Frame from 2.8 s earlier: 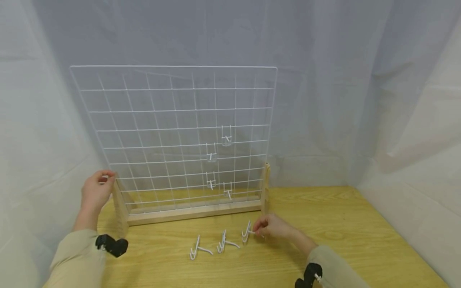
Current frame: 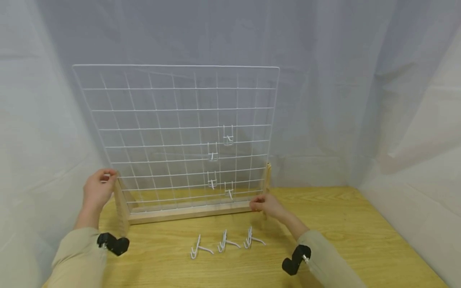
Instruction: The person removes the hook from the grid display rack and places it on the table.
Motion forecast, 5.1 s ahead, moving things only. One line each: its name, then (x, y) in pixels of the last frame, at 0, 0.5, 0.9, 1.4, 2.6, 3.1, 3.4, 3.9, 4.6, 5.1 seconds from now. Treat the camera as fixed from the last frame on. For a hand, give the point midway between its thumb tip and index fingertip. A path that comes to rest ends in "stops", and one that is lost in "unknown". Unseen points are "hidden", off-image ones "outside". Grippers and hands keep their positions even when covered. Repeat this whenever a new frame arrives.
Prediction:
white metal hook: (230, 191) (230, 191) (230, 191) (229, 192) (232, 191) (232, 190) (238, 192) (245, 196) (255, 203) (261, 211)
right hand: (244, 203) (236, 193) (230, 190) (225, 190) (225, 191) (228, 191) (234, 194) (242, 198) (252, 206) (260, 211)

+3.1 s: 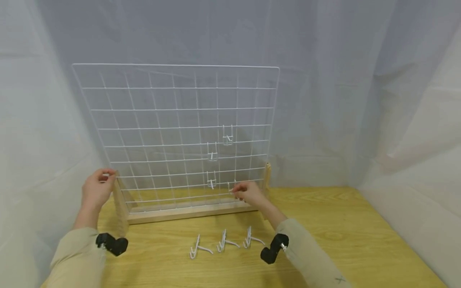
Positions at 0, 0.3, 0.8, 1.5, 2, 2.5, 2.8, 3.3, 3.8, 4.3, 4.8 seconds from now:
white metal hook: (232, 190) (237, 192) (245, 196) (255, 203) (260, 211) (269, 218) (272, 224) (273, 231) stops
right hand: (228, 191) (233, 194) (241, 198) (252, 206) (259, 211) (268, 216) (271, 221) (272, 228) (271, 230) (271, 232) (272, 228)

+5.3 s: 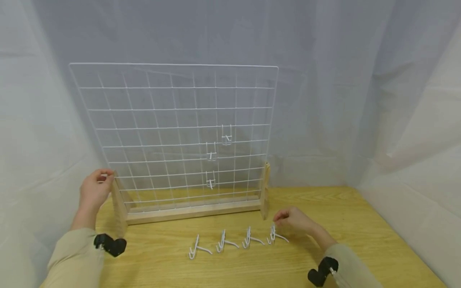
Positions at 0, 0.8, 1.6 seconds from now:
right hand: (267, 219) (249, 203) (227, 190)

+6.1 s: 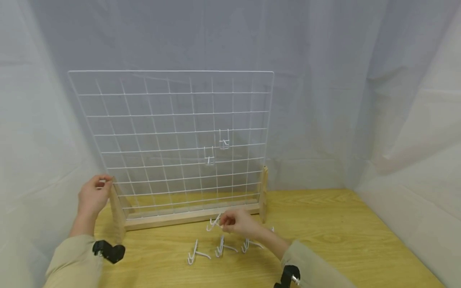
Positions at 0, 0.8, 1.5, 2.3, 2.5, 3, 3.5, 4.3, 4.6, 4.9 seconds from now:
white metal hook: (215, 222) (207, 253) (206, 267) stops
right hand: (216, 225) (211, 250) (210, 263) (210, 267) (210, 268) (211, 258) (213, 238) (216, 213) (216, 203) (215, 196)

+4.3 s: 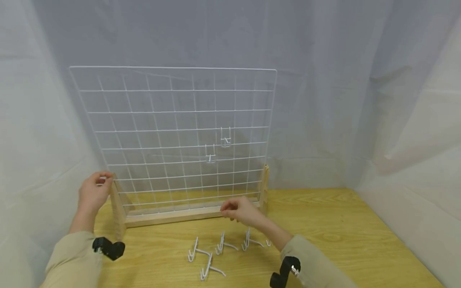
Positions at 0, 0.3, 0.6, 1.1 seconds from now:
right hand: (216, 211) (217, 201) (215, 195) (213, 184)

